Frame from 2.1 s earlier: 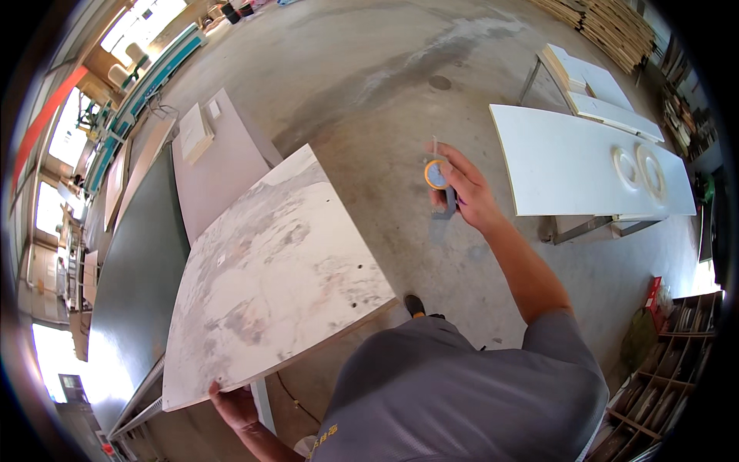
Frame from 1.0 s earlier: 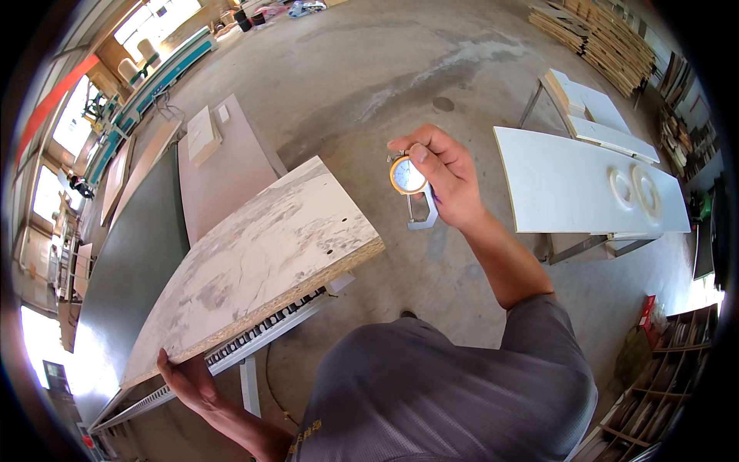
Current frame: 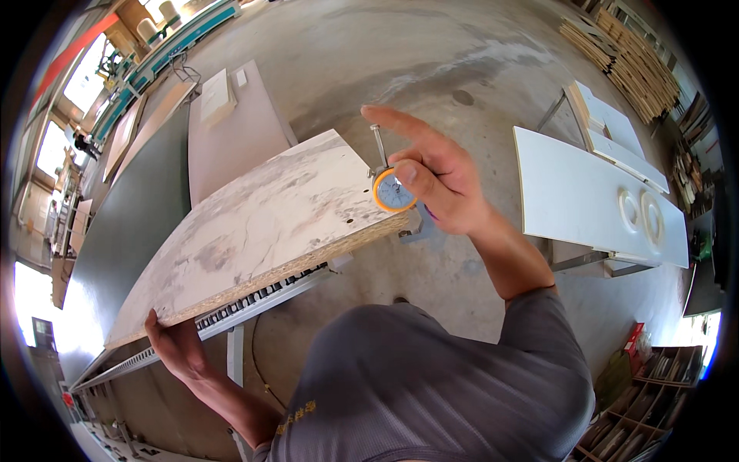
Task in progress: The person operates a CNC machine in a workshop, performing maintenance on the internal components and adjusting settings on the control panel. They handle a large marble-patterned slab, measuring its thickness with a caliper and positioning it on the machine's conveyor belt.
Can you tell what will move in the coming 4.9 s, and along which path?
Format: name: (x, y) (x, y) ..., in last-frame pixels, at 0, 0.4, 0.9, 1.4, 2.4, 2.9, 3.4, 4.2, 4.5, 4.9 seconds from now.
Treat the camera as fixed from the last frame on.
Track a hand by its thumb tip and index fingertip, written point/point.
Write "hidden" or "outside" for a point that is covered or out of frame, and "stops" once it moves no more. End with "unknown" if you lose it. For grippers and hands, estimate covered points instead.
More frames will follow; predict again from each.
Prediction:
marble-patterned slab: (263, 225) (262, 227) (261, 226) (259, 224) (258, 222) (255, 223) (258, 238) (266, 242) hidden hidden
orange-rimmed dial thickness gauge: (395, 192) (381, 185) (370, 176) (358, 179) (366, 173) (361, 169) (417, 197) (389, 236) (399, 237) (303, 407)
right hand: (402, 166)/(375, 122) (392, 150)/(366, 127) (391, 136)/(369, 115) (387, 146)/(364, 117) (381, 138)/(362, 114) (383, 132)/(367, 112) (439, 168)/(411, 159) (394, 214)/(383, 211) (404, 210)/(394, 210) (316, 364)/(310, 358)

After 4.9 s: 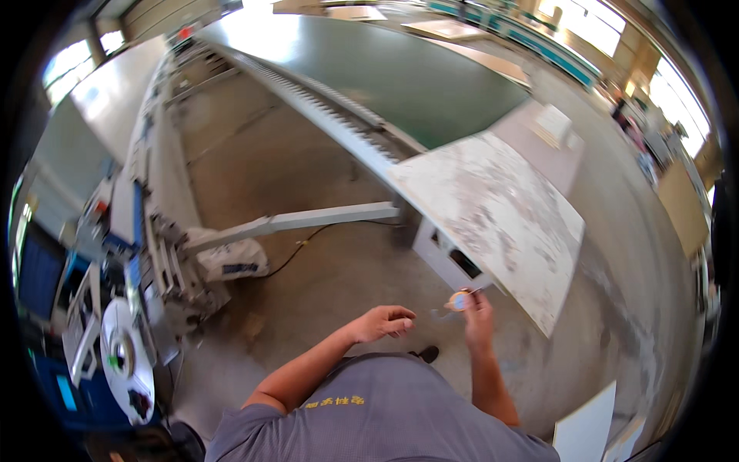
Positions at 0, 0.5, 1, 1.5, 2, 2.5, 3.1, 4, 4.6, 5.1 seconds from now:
orange-rimmed dial thickness gauge: (460, 301) (211, 319) (146, 383) (135, 378) stops
left hand: (408, 320)/(411, 320) (227, 332)/(235, 337) (159, 390)/(163, 389) (165, 389)/(170, 391) (68, 331)/(66, 328) (70, 331)/(68, 327) (79, 331)/(71, 317) stops
right hand: (469, 299)/(465, 292) (244, 282)/(239, 296) (124, 284)/(123, 286) (92, 301)/(87, 285) (92, 302)/(87, 290) (93, 301)/(87, 290) (91, 301)/(84, 285) (90, 301)/(83, 284) (91, 301)/(84, 284) (93, 301)/(87, 289)

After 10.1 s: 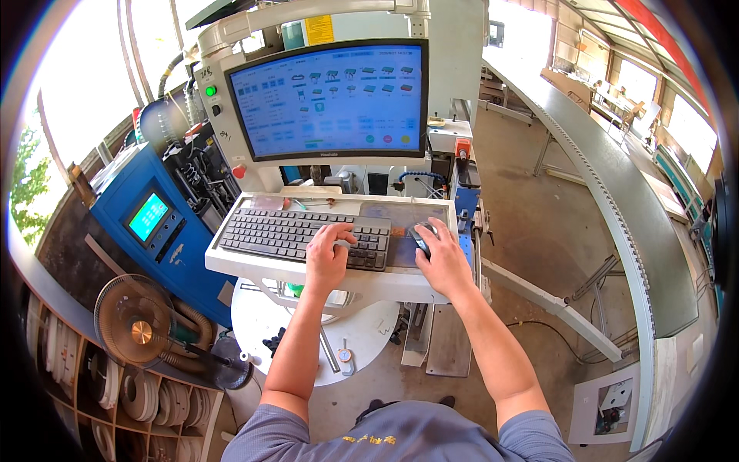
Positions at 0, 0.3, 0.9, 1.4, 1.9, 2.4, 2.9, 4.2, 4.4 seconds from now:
black computer mouse: (421, 238) (418, 241) hidden hidden (416, 241) (417, 241) (417, 242) (409, 251) (410, 251)

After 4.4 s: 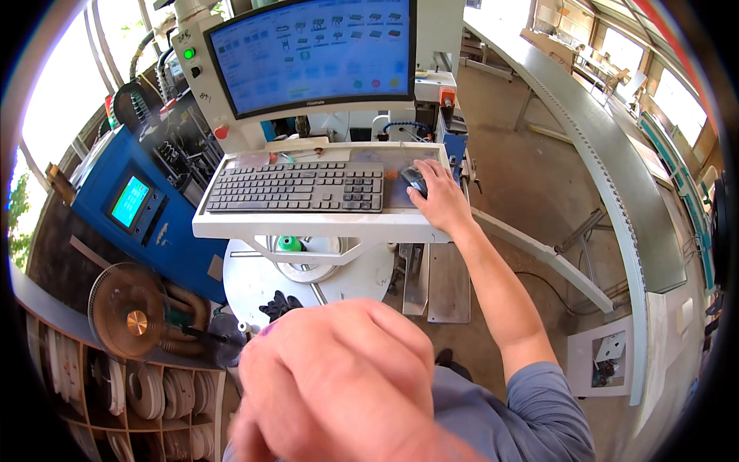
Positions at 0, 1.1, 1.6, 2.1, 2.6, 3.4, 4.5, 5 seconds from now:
black computer mouse: (413, 180) (468, 304) hidden hidden hidden hidden hidden hidden
left hand: (332, 457)/(351, 442) outside outside outside outside unknown
right hand: (414, 189)/(422, 163) (423, 387)/(415, 371) (432, 408)/(436, 405) (305, 456)/(308, 455) outside outside unknown

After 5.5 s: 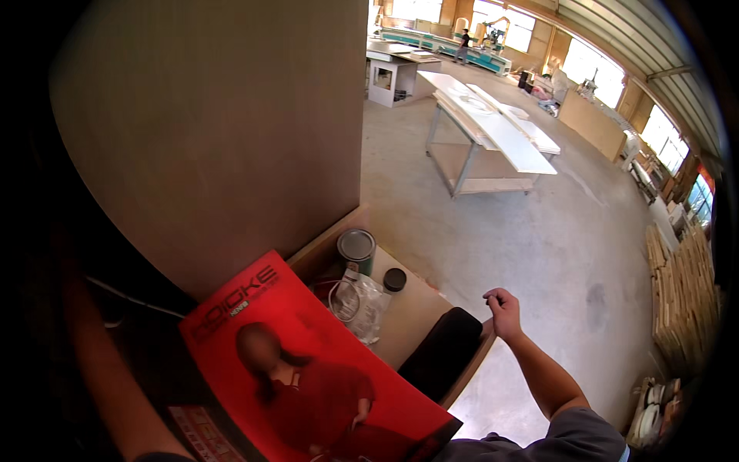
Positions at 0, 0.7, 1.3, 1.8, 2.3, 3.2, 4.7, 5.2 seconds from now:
left hand: (64, 218)/(58, 207) (97, 258)/(82, 235) (57, 241)/(48, 230) (63, 227)/(56, 212) (326, 236)/(335, 184) (433, 170)/(419, 162) (368, 97)/(364, 100) (389, 65)/(387, 69)
right hand: (489, 298)/(484, 298) (490, 297)/(483, 297) (480, 294)/(475, 297) (482, 298)/(477, 298) (458, 328)/(450, 316) (501, 230)/(496, 228) (416, 88)/(417, 88) (413, 71)/(413, 71)

